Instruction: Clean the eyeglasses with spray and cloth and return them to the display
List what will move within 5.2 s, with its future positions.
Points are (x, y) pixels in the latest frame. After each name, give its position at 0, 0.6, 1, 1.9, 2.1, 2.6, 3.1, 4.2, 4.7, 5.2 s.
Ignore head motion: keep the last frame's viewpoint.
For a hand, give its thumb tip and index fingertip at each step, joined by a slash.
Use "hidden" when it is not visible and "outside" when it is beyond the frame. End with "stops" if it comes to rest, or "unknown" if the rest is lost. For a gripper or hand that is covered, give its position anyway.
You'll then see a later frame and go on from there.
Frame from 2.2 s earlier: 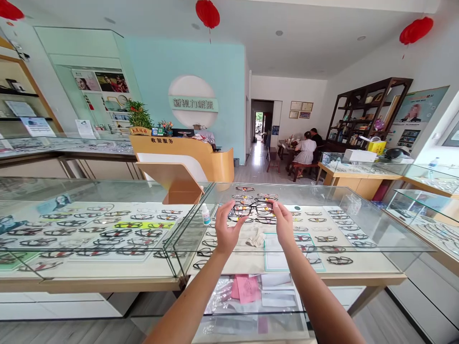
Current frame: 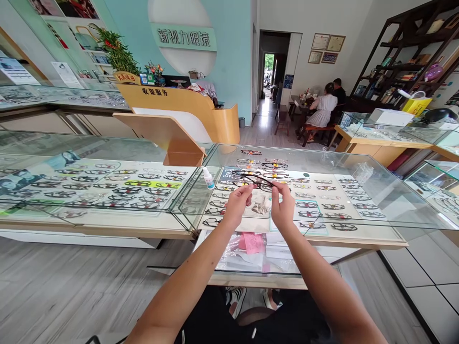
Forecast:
black-framed eyeglasses: (259, 182) (256, 187) (257, 186) (242, 156) (244, 158) (246, 158) stops
dark red-framed eyeglasses: (251, 152) (251, 152) (251, 152) (251, 152) (251, 152) (251, 152) (252, 151) (265, 172) (268, 190) (264, 183)
left hand: (253, 184)/(253, 191) (256, 187)/(254, 192) (255, 187)/(253, 191) (249, 152)/(246, 150) (251, 154)/(249, 150) unknown
right hand: (274, 188)/(271, 183) (263, 194)/(258, 186) (267, 192)/(263, 187) (313, 188)/(320, 184) (313, 188)/(319, 184) (313, 188)/(320, 185) (313, 188)/(319, 185) (314, 187)/(321, 183) (317, 187)/(321, 183) (317, 189)/(321, 185)

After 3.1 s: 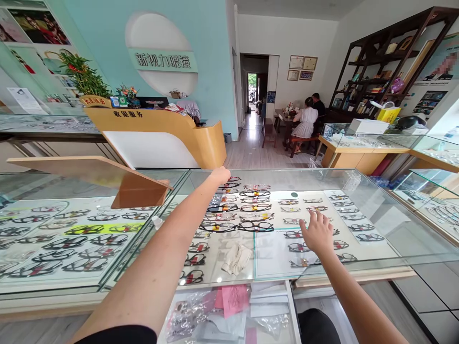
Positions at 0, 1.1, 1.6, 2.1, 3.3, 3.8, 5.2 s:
dark red-framed eyeglasses: (232, 179) (238, 220) (241, 248) (235, 239) (237, 238) (241, 229) (242, 226)
left hand: (235, 180)/(234, 174) (233, 223)/(240, 217) (234, 248)/(242, 244) (235, 243)/(242, 233) (235, 240)/(235, 234) (240, 230)/(238, 227) (237, 236)/(237, 232)
right hand: (303, 220)/(310, 213) (304, 218)/(312, 211) (308, 218)/(312, 211) (308, 219)/(312, 213) (243, 239)/(245, 242) (250, 231)/(252, 235) (257, 233)/(264, 209)

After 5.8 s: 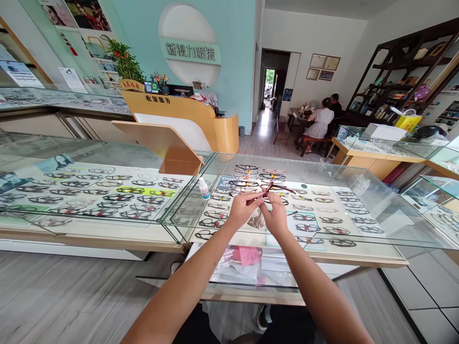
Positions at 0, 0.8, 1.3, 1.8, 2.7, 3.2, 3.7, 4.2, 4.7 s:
dark red-framed eyeglasses: (267, 193) (278, 188) (269, 188) (263, 196) (269, 200) (270, 200) (271, 199) stops
small white spray bottle: (204, 188) (205, 188) (236, 196) (239, 196) (249, 205) (228, 186) (207, 187) stops
left hand: (264, 198)/(265, 195) (211, 189)/(207, 185) (228, 179)/(240, 201) (241, 187)/(245, 201) (260, 201)/(251, 212) (235, 186)/(232, 188) (213, 189)/(208, 185) (237, 191)/(233, 188) (259, 215)/(256, 216)
right hand: (261, 200)/(259, 191) (270, 197)/(266, 191) (264, 201)/(259, 198) (263, 202)/(255, 202) (271, 197)/(260, 197) (273, 196)/(261, 195) (274, 196)/(264, 196) (277, 195)/(267, 195) (277, 196)/(268, 194)

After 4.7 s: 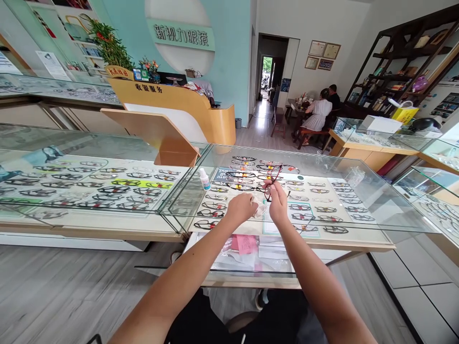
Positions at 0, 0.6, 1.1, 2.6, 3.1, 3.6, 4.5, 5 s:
dark red-framed eyeglasses: (270, 187) (267, 188) (256, 189) (253, 194) (249, 196) (251, 198) (254, 194) (254, 194)
beige cleaning cloth: (255, 209) (248, 189) (248, 182) stops
left hand: (255, 205)/(252, 206) (248, 184)/(246, 184) (244, 179)/(245, 179) (249, 183)/(251, 191) (245, 178)/(249, 189) (248, 179)/(250, 189) (254, 188)/(254, 185) (253, 188)/(252, 187)
right hand: (272, 185)/(264, 184) (269, 187)/(260, 186) (259, 191)/(249, 196) (252, 195)/(245, 206) (250, 197)/(245, 208) (251, 197)/(246, 206) (253, 195)/(248, 204) (254, 195)/(248, 204)

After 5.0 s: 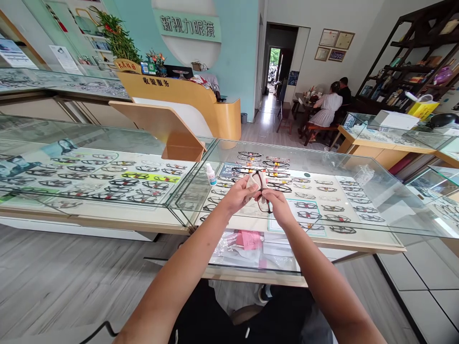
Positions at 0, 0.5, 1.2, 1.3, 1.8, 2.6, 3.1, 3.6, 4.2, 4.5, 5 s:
dark red-framed eyeglasses: (261, 191) (259, 192) (273, 189) (272, 188) (270, 186) stops
beige cleaning cloth: (256, 183) (255, 184) (259, 191) stops
left hand: (260, 184)/(259, 184) (252, 171)/(256, 183) (259, 180)/(262, 187) (261, 183)/(265, 191) (265, 190)/(267, 197) (266, 188)/(269, 191) (268, 191)/(267, 190) (268, 193)/(267, 194) (268, 191)/(268, 193) (264, 187)/(267, 192) (270, 193)/(267, 192)
right hand: (261, 192)/(255, 201) (259, 193)/(252, 201) (277, 183)/(265, 187) (276, 183)/(264, 187) (271, 184)/(260, 185) (269, 186)/(260, 194) (269, 186)/(258, 192) (271, 185)/(263, 197) (270, 184)/(260, 190) (267, 186)/(261, 195) (267, 186)/(265, 197)

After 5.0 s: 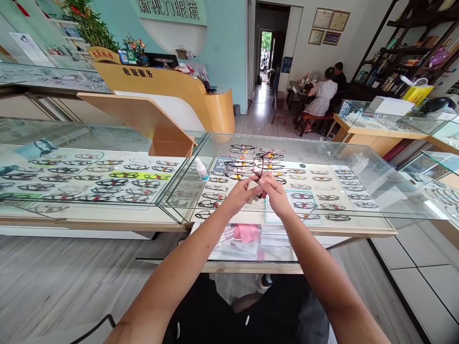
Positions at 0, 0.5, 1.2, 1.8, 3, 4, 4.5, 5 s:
dark red-framed eyeglasses: (259, 180) (263, 182) (260, 181) (263, 178) (260, 177) (273, 177) (264, 182) (267, 185)
left hand: (263, 187)/(260, 185) (262, 187)/(264, 187) (263, 186)/(261, 188) (263, 185)/(262, 185) (263, 183)/(261, 182) (230, 183)/(228, 187) (264, 190)/(255, 166) (265, 191)/(255, 172)
right hand: (258, 179)/(258, 191) (265, 176)/(256, 181) (261, 178)/(258, 188) (263, 176)/(255, 181) (260, 177)/(253, 185) (275, 172)/(267, 180) (271, 184)/(267, 193) (276, 183)/(271, 192)

